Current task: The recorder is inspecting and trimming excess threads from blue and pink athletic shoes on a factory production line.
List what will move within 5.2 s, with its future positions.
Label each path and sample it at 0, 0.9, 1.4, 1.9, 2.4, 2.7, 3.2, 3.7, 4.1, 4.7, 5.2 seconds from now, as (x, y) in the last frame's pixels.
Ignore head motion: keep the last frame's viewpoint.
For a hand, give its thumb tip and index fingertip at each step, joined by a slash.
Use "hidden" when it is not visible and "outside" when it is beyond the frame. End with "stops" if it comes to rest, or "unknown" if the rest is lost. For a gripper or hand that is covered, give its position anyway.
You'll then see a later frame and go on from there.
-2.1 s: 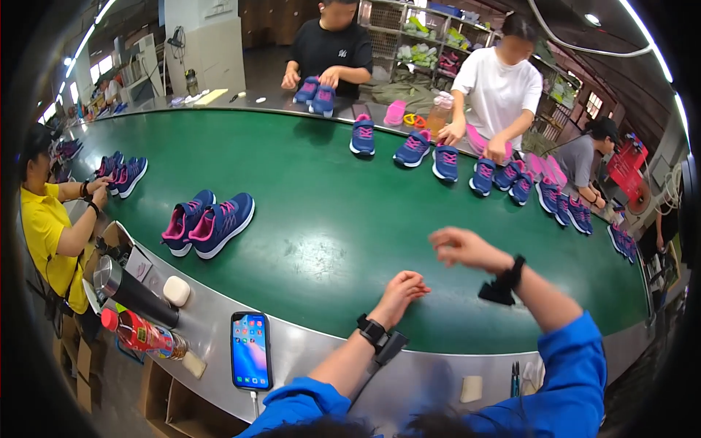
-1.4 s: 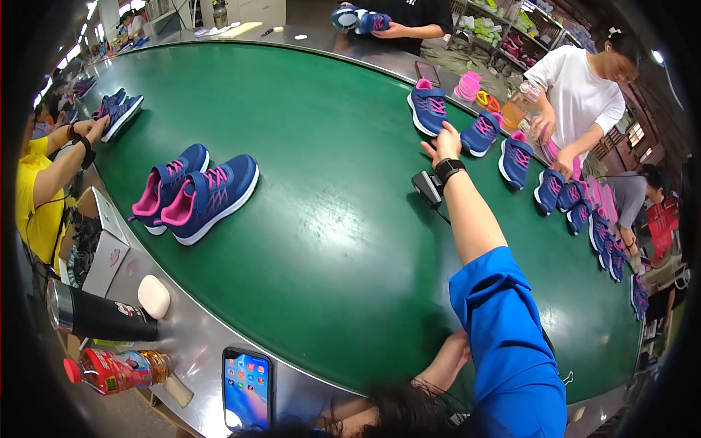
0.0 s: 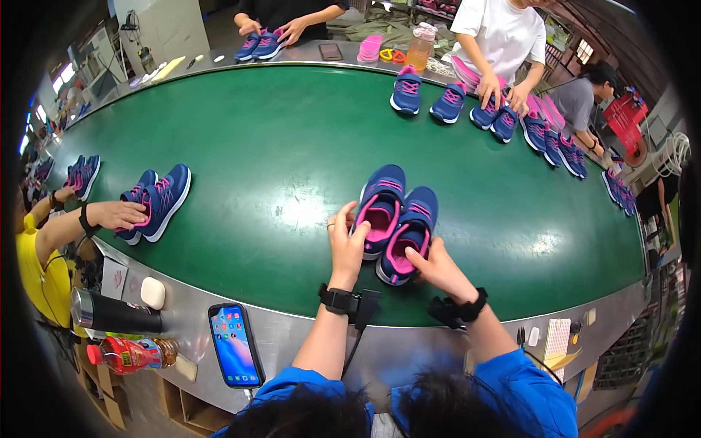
navy and pink sneaker: (380, 208) (377, 180) (388, 186) (373, 198) (369, 196) (364, 196) (354, 191) (338, 191) (187, 147) (143, 188) (143, 188)
navy and pink sneaker: (407, 235) (431, 190) (433, 192) (412, 212) (404, 211) (398, 210) (390, 207) (376, 194) (226, 149) (171, 179) (171, 179)
navy and pink sneaker: (485, 112) (485, 112) (485, 112) (485, 112) (485, 112) (485, 112) (485, 112) (485, 112) (485, 112) (485, 112) (421, 100)
navy and pink sneaker: (505, 123) (505, 123) (505, 123) (505, 123) (505, 123) (505, 123) (505, 123) (505, 123) (505, 123) (505, 123) (461, 104)
left hand: (364, 225)/(355, 205) (365, 241)/(353, 190) (368, 220)/(354, 193) (334, 215)/(338, 198) (336, 211)/(345, 202) (336, 210)/(345, 204) (332, 210)/(339, 203) (299, 228)/(302, 220) (314, 218)/(319, 216) (354, 220)/(363, 225) (377, 222)/(379, 231)
right hand: (405, 252)/(420, 246) (438, 231)/(455, 192) (463, 218)/(454, 197) (445, 226)/(444, 214) (410, 255)/(407, 238) (407, 253)/(402, 240) (395, 251)/(392, 233) (341, 232)/(348, 215) (171, 154)/(182, 119) (438, 122)/(456, 118) (438, 114)/(453, 110)

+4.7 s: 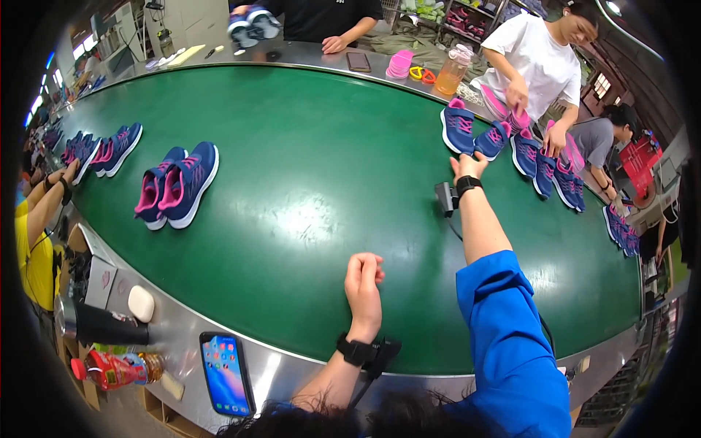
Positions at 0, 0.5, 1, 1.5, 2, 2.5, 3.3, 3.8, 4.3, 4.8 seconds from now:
navy and pink sneaker: (458, 127) (453, 131) (396, 252) (396, 258) (376, 356) (337, 403) (368, 397) (363, 380) (288, 290) (123, 189)
navy and pink sneaker: (492, 141) (487, 138) (446, 286) (437, 273) (455, 361) (423, 409) (416, 383) (408, 379) (327, 288) (153, 180)
left hand: (369, 255)/(377, 261) (392, 259)/(392, 268) (358, 243)/(350, 226) (384, 283)/(391, 259) (347, 437)/(348, 391) outside outside outside (317, 408)/(287, 382) (353, 352)/(338, 319)
right hand: (459, 153)/(478, 151) (460, 145)/(475, 142) (491, 240)/(493, 224) (449, 299)/(438, 283) (470, 402)/(468, 376) outside/(455, 431) (443, 435)/(452, 395) (462, 407)/(464, 393) (470, 405)/(472, 391) (465, 403)/(466, 388)

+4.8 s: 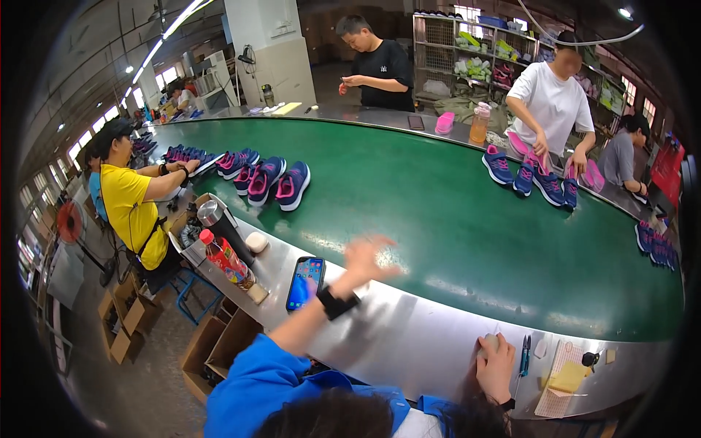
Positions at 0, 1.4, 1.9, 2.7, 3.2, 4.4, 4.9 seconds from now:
navy and pink sneaker: (496, 165) (487, 165) (474, 217) (479, 292) (442, 331) (456, 332) (445, 333)
navy and pink sneaker: (525, 177) (517, 175) (499, 202) (491, 250) (415, 303) (402, 317) (399, 325)
left hand: (397, 271)/(391, 245) (467, 269)/(467, 274) (449, 249)/(448, 252) (372, 320)/(376, 323) (403, 337)/(396, 316) (380, 350)/(381, 310) (380, 357)/(383, 324)
right hand: (481, 359)/(482, 342) (502, 175)/(516, 181) (505, 236)/(510, 228) (473, 276)/(474, 264) (441, 324)/(430, 321) (463, 361)/(472, 329) (439, 366)/(461, 334)

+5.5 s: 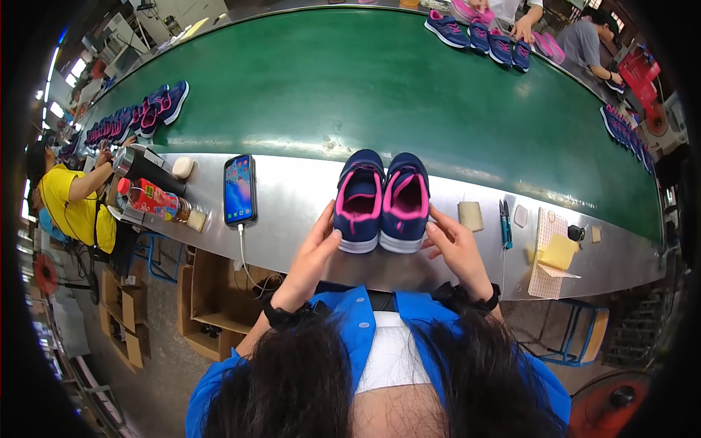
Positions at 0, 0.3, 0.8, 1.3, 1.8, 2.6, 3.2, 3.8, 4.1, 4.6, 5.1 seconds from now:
navy and pink sneaker: (404, 203) (398, 201) (325, 162) (191, 91) stops
navy and pink sneaker: (359, 201) (352, 192) (290, 144) (173, 100) stops
navy and pink sneaker: (447, 30) (447, 30) (447, 30) (447, 30) (447, 30) (418, 45) (450, 169) (428, 213) (428, 209) (429, 190) (418, 205)
navy and pink sneaker: (479, 36) (479, 36) (479, 36) (479, 36) (479, 36) (444, 39) (402, 138) (376, 214) (373, 207) (346, 189) (360, 206)
left hand: (338, 232)/(336, 201) (388, 267)/(390, 233) (304, 204)/(294, 172) (268, 100)/(262, 82) (425, 129)/(430, 135) (415, 143)/(413, 150) (331, 155)/(322, 126) (358, 240)/(351, 207) (362, 236)/(371, 219) (325, 228)/(321, 178) (354, 243)/(341, 196)
right hand: (429, 224)/(425, 208) (432, 234)/(431, 228) (428, 240)/(425, 236) (427, 238)/(426, 232) (453, 77)/(452, 66) (431, 63)/(443, 55) (477, 121)/(457, 100) (437, 242)/(447, 219) (435, 244)/(421, 229) (452, 233)/(460, 191) (430, 243)/(440, 207)

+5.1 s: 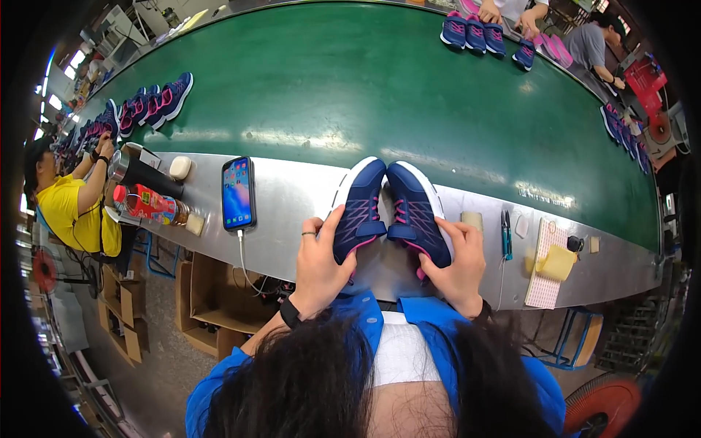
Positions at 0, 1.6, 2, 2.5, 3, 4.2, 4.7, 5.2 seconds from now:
navy and pink sneaker: (417, 215) (223, 74) (198, 87) stops
navy and pink sneaker: (358, 214) (195, 73) (180, 94) stops
navy and pink sneaker: (453, 31) (453, 31) (453, 31) (453, 31) (396, 4) (419, 208) (420, 204) (427, 213)
navy and pink sneaker: (475, 35) (475, 35) (475, 35) (475, 35) outside (369, 190) (373, 194) (369, 209)
left hand: (352, 253)/(340, 207) (207, 94)/(197, 73) (395, 148)/(398, 143) (423, 141)/(427, 134) (416, 135)/(424, 135) (360, 241)/(361, 221) (370, 254)/(359, 239) (351, 245)/(361, 227)
right hand: (429, 255)/(439, 220) (413, 241)/(417, 226) (423, 195)/(425, 177) (433, 52)/(446, 47) (424, 60)/(431, 51) (453, 226)/(450, 210) (426, 237)/(447, 216) (433, 248)/(426, 224)

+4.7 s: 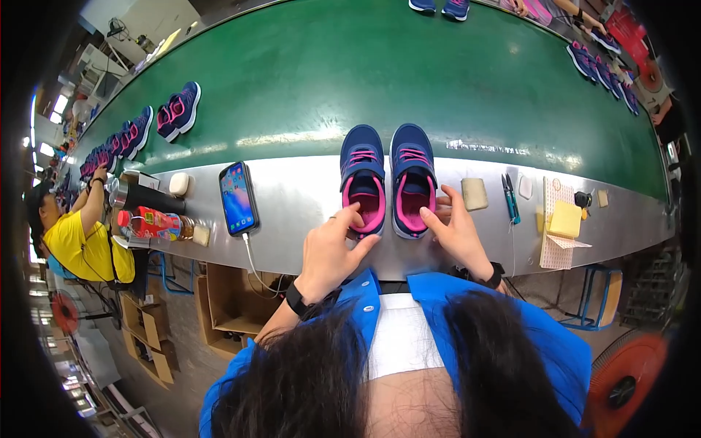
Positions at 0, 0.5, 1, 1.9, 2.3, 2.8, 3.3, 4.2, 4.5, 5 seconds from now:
navy and pink sneaker: (412, 181) (420, 189) (408, 177) (388, 192) (382, 188) stops
navy and pink sneaker: (363, 178) (358, 193) (324, 186) (327, 194) (328, 188) (324, 206) (327, 214) (325, 206) stops
small white eraser block: (526, 187) (526, 187) (526, 187) (526, 187) (523, 179) (519, 169) (374, 237) (343, 223) (341, 220) (346, 231)
left hand: (369, 237)/(355, 224) (350, 231)/(358, 213) (322, 234)/(301, 194) (333, 228)/(302, 200) (319, 235)/(277, 203) (346, 243)/(306, 217) (367, 262)/(330, 216) (391, 255)/(343, 210) stops
right hand: (423, 212)/(442, 189) (432, 222)/(422, 199) (440, 216)/(438, 172) (422, 213)/(418, 195) (498, 196)/(507, 179) (519, 169)/(525, 172) (395, 235)/(392, 240) (366, 223)/(381, 229) (363, 218)/(377, 223) (367, 230)/(382, 234)

